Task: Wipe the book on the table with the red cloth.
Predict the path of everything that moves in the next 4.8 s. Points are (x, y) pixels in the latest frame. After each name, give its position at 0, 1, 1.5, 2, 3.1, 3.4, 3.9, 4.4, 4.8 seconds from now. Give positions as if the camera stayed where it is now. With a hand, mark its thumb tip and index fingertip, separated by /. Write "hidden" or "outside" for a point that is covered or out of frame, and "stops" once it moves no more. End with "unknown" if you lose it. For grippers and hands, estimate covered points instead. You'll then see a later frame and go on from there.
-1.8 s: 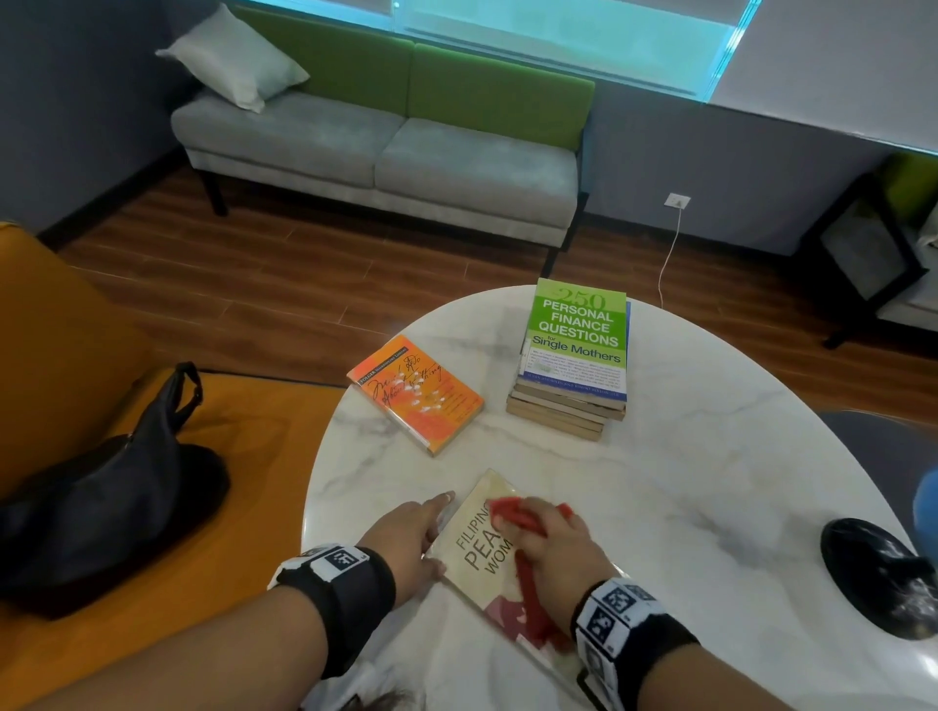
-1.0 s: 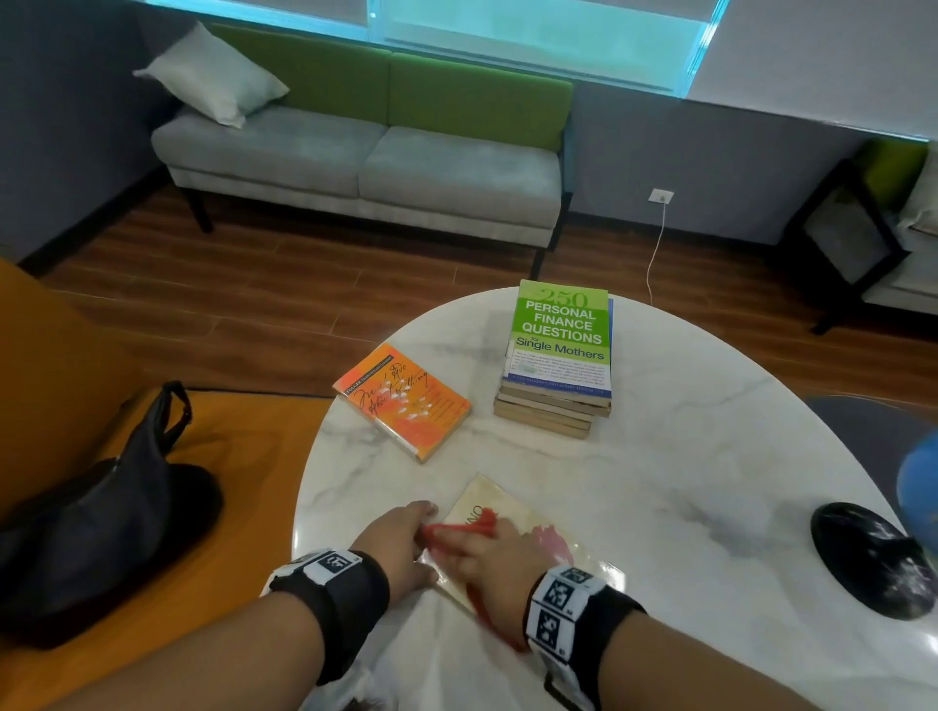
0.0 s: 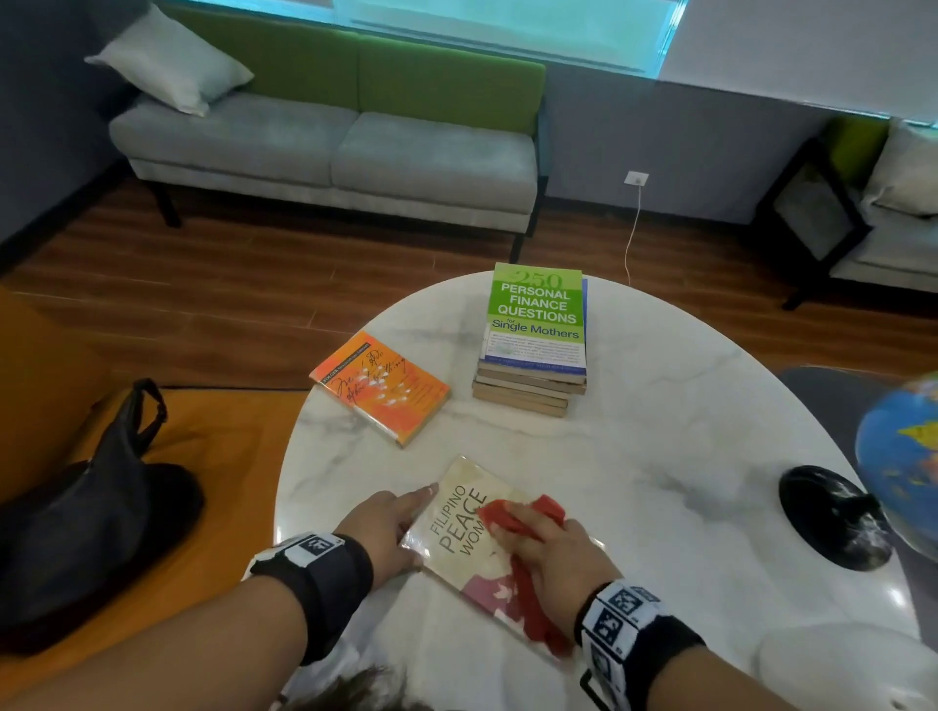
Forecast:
red cloth: (525, 572) (597, 611) (600, 564) (609, 604) (608, 638) (591, 598) (583, 404) (563, 394) (559, 418)
beige Filipino Peace Women book: (495, 554) (502, 556) (508, 555) (508, 557) (540, 495) (536, 446) (554, 323) (535, 317) (532, 312)
left hand: (426, 553)/(436, 475) (442, 563)/(427, 489) (441, 561)/(415, 507) (450, 571)/(420, 531) (487, 428)/(511, 400) (491, 434)/(461, 365) (443, 467)/(443, 437) (416, 453)/(408, 428) (405, 446)/(396, 422)
right hand: (516, 566)/(488, 518) (588, 617)/(563, 544) (593, 626)/(543, 548) (623, 553)/(577, 521) (583, 555)/(573, 533) (581, 514)/(565, 498) (591, 355)/(587, 352) (573, 343)/(573, 337) (565, 361)/(556, 341)

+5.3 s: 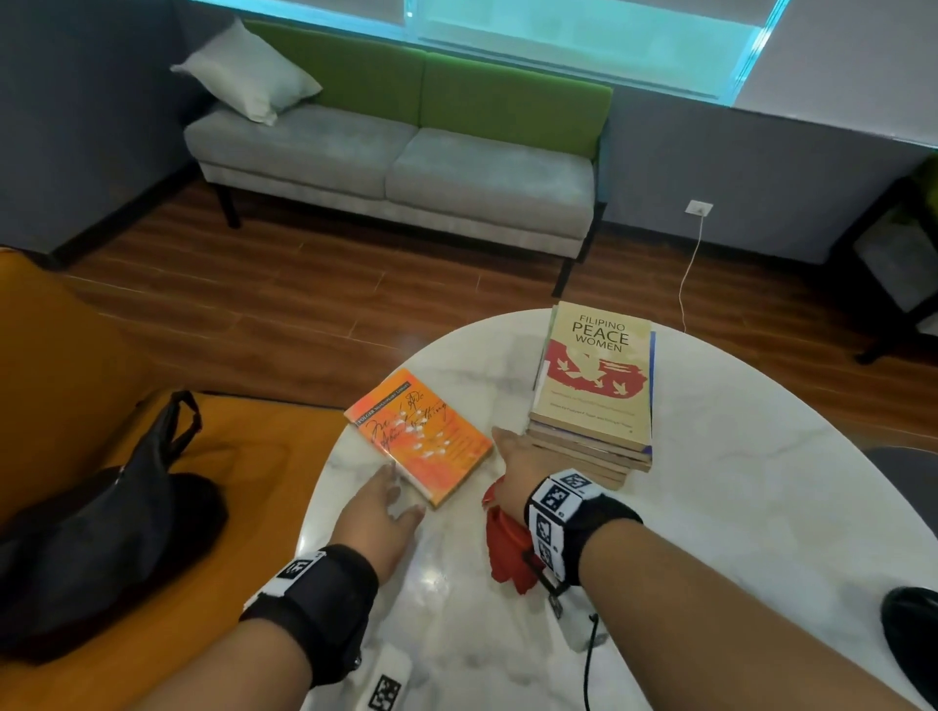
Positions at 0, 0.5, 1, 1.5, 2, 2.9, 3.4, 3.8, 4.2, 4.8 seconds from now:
red cloth: (507, 542) (525, 592) outside (630, 703) (616, 703) outside outside outside outside outside
orange paperback book: (418, 435) (441, 476) (516, 577) (530, 606) stops
left hand: (420, 504)/(391, 459) (433, 538)/(413, 499) (464, 569)/(458, 530) (478, 614)/(472, 525) (475, 582)/(476, 518) stops
right hand: (499, 486)/(492, 421) (502, 529)/(495, 477) (634, 636)/(609, 585) (615, 634)/(595, 613) (583, 631)/(579, 593) unknown

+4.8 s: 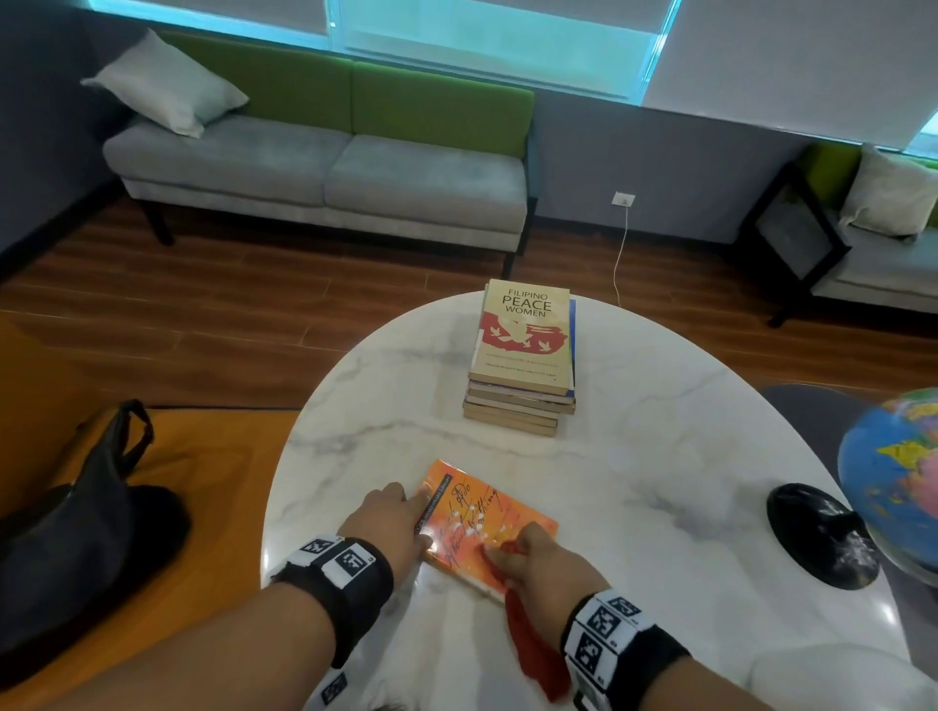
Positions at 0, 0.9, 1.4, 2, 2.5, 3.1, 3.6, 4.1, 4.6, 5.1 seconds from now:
red cloth: (531, 638) (548, 608) (550, 621) (536, 640) (516, 659) (561, 668) (580, 624) (556, 663) (545, 670) (550, 679)
orange paperback book: (484, 531) (482, 536) (483, 535) (483, 532) (484, 527) (482, 536) (507, 580) stops
left hand: (431, 522)/(430, 473) (431, 524)/(429, 472) (430, 523)/(429, 474) (431, 524)/(430, 474) (432, 521)/(430, 472) (431, 524)/(429, 471) (443, 577)/(449, 538) (450, 579)/(465, 521) stops
right hand: (502, 573)/(478, 538) (510, 542)/(525, 535) (525, 551)/(515, 528) (487, 546)/(490, 534) (470, 578)/(456, 550) (508, 609)/(511, 580) (572, 545)/(547, 529) (523, 575)/(508, 545) (510, 590)/(496, 558) (531, 602)/(508, 557)

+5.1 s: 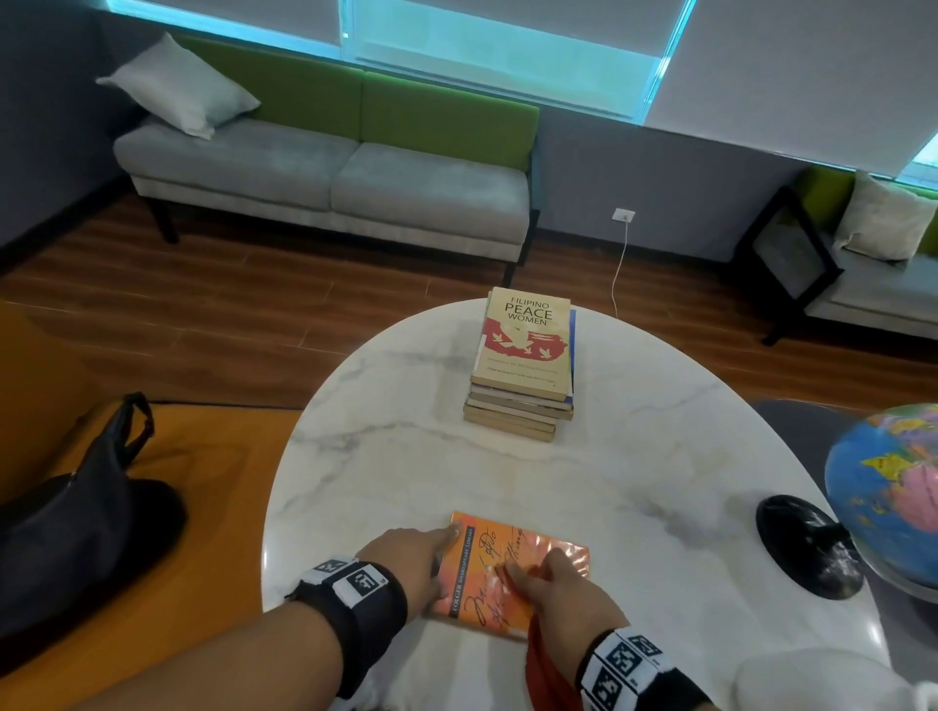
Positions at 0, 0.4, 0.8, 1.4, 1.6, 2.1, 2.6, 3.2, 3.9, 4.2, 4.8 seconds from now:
red cloth: (542, 674) (542, 675) (537, 672) (517, 588) (496, 582) (506, 600) (508, 582) (496, 567) (476, 557) (485, 558) (490, 592)
left hand: (446, 570)/(464, 513) (445, 573)/(463, 513) (447, 571)/(463, 510) (446, 574)/(460, 511) (447, 575)/(460, 511) (452, 575)/(463, 510) (454, 580)/(461, 511) (452, 590)/(457, 506) stops
right hand: (525, 600)/(504, 555) (527, 607)/(502, 550) (511, 599)/(491, 559) (502, 611)/(494, 539) (510, 646)/(487, 586) (494, 618)/(460, 567) (517, 621)/(483, 559) (493, 594)/(470, 505) (466, 583)/(460, 491) (486, 594)/(470, 500) (494, 616)/(463, 542)

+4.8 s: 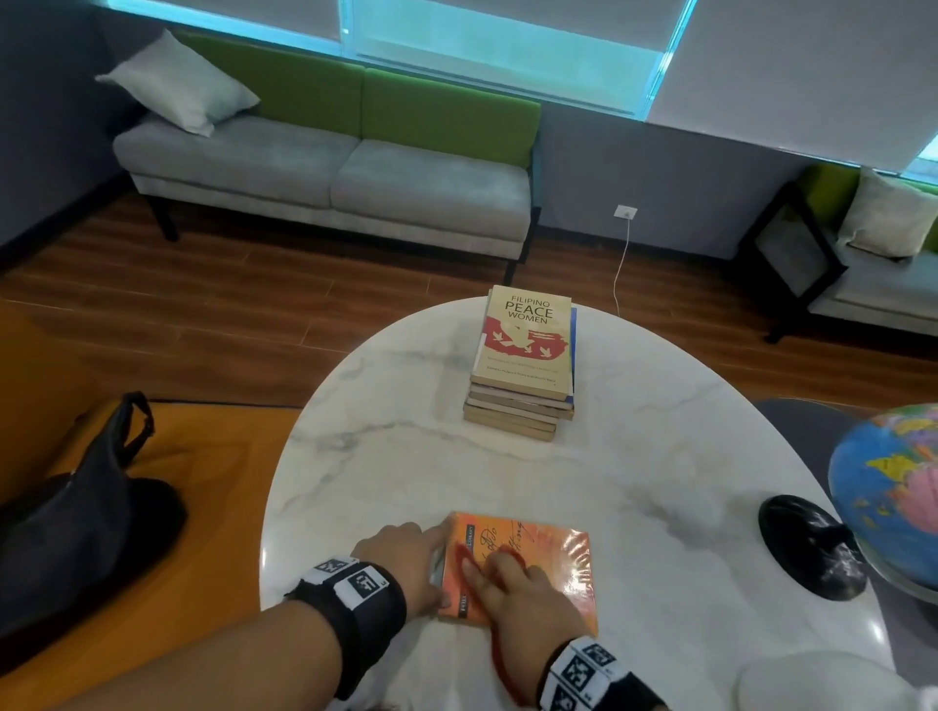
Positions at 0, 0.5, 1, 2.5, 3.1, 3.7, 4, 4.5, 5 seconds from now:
red cloth: (490, 594) (486, 603) (601, 665) (595, 631) (595, 639) (623, 601) (613, 615) (598, 668) (563, 638)
orange paperback book: (516, 573) (521, 570) (517, 571) (518, 571) (519, 569) (525, 497) (517, 547) (510, 525) (502, 506)
left hand: (447, 592)/(457, 504) (461, 596)/(460, 504) (455, 593)/(457, 501) (463, 599)/(458, 516) (456, 577)/(457, 507) (473, 471)/(482, 448) (507, 485)/(535, 452) (486, 456)/(504, 426) (490, 440)/(499, 377)
right hand: (494, 618)/(462, 542) (489, 636)/(455, 561) (598, 630)/(567, 556) (597, 585)/(578, 534) (591, 602)/(580, 543) (604, 551)/(602, 527) (576, 571)/(574, 523) (558, 586)/(547, 583) (543, 584)/(528, 577)

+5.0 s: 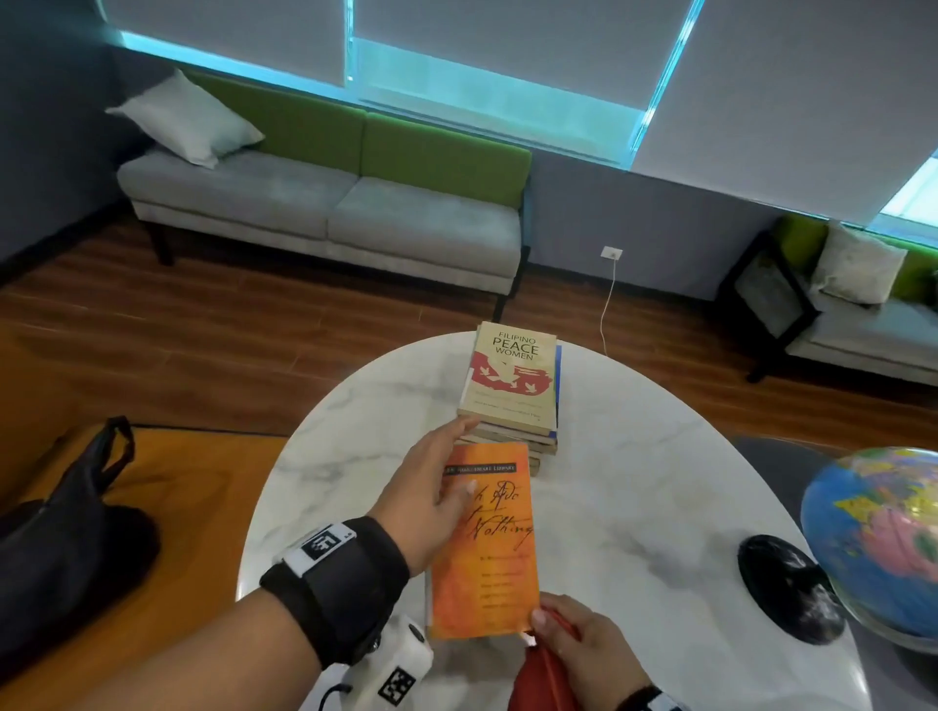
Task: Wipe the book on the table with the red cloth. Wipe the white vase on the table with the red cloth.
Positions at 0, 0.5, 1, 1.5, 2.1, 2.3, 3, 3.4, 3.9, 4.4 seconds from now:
red cloth: (541, 679) (546, 486) (517, 446) (535, 443) (569, 627) (659, 654) outside outside outside outside
orange paperback book: (484, 541) (516, 384) (509, 367) stops
white ceramic vase: outside outside outside outside outside outside outside outside (680, 706) outside
left hand: (473, 474)/(483, 413) (395, 582)/(397, 524) unknown
right hand: (522, 623)/(507, 614) (545, 432)/(538, 439) (537, 407)/(545, 406) (541, 409)/(546, 408) (564, 555)/(563, 548) (644, 581)/(663, 544) outside outside outside (797, 710)/(796, 700)

